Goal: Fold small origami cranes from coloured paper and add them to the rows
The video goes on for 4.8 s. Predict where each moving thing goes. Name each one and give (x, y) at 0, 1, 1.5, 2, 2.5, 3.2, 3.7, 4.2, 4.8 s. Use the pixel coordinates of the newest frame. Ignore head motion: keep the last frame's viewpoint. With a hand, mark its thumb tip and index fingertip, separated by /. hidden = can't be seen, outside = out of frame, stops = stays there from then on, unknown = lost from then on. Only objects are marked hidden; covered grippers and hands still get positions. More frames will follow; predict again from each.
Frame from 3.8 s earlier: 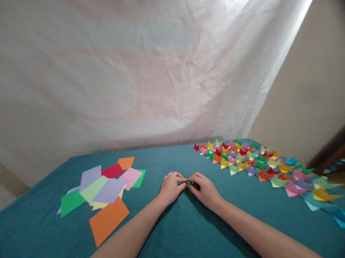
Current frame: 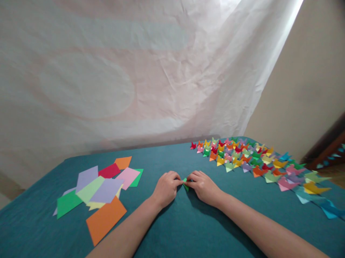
left hand: (178, 183)/(185, 184) (180, 183)/(184, 184) (180, 183)/(184, 185) (181, 184)/(184, 185) (180, 185)/(183, 185) (182, 185)/(183, 186) (186, 189)/(187, 187) (185, 192)/(188, 190) (177, 198)/(190, 196)
right hand: (189, 185)/(185, 187) (191, 188)/(184, 187) (195, 189)/(183, 185) (197, 190)/(184, 187) (200, 195)/(185, 189) (206, 197)/(186, 194) (210, 197)/(187, 196) (208, 186)/(188, 182) (203, 184)/(187, 182)

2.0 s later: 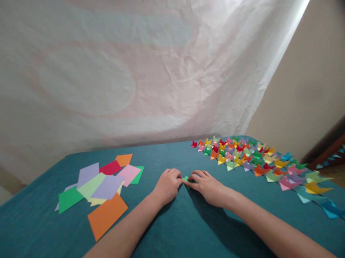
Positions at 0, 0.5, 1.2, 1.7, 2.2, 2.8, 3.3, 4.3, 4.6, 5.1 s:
left hand: (182, 182)/(184, 183) (181, 183)/(184, 183) (183, 183)/(184, 184) (187, 187)/(188, 185) (186, 189)/(189, 188) (178, 196)/(191, 194) (183, 190)/(189, 190) (179, 198)/(191, 190) (181, 192)/(190, 189) (185, 189)/(189, 188)
right hand: (198, 188)/(185, 185) (200, 193)/(186, 187) (207, 195)/(187, 192) (211, 195)/(188, 194) (209, 184)/(189, 180) (204, 182)/(187, 180) (198, 180)/(188, 180) (201, 188)/(188, 188) (200, 180)/(189, 179) (199, 180)/(189, 182)

